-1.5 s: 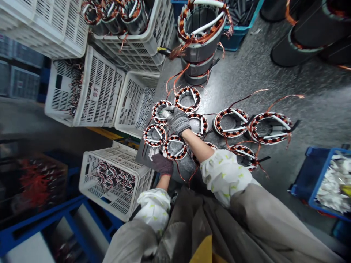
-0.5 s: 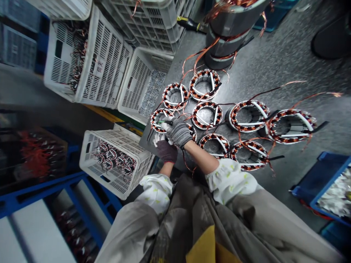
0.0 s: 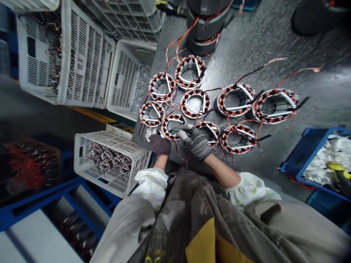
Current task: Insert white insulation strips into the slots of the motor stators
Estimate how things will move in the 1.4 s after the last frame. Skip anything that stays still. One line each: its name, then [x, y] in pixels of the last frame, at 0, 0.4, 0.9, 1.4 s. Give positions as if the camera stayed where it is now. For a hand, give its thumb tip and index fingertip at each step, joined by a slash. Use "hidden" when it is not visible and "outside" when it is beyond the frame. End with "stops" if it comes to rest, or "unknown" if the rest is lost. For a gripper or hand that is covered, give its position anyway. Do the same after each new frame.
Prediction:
green and black marker pen: [177, 131] [179, 128] [178, 127] [211, 161]
left hand: [164, 139]/[155, 134] [163, 139]/[154, 133] [163, 138]/[154, 133] [190, 167]/[181, 155]
right hand: [179, 130]/[181, 130] [176, 128]/[177, 127] [176, 128]/[178, 127] [238, 162]/[234, 163]

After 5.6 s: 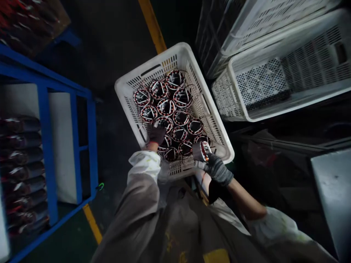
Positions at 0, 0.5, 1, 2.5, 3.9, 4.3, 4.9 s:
copper-wound motor stator: hidden hidden outside outside [208, 144] hidden hidden

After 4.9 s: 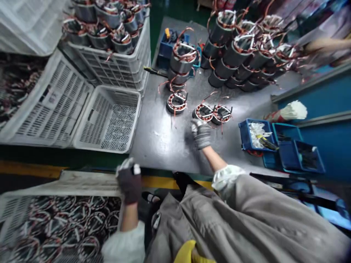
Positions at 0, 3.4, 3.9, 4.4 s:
copper-wound motor stator: [203, 113] hidden outside hidden
left hand: [136, 165]/[136, 160] outside outside [114, 201]/[109, 194]

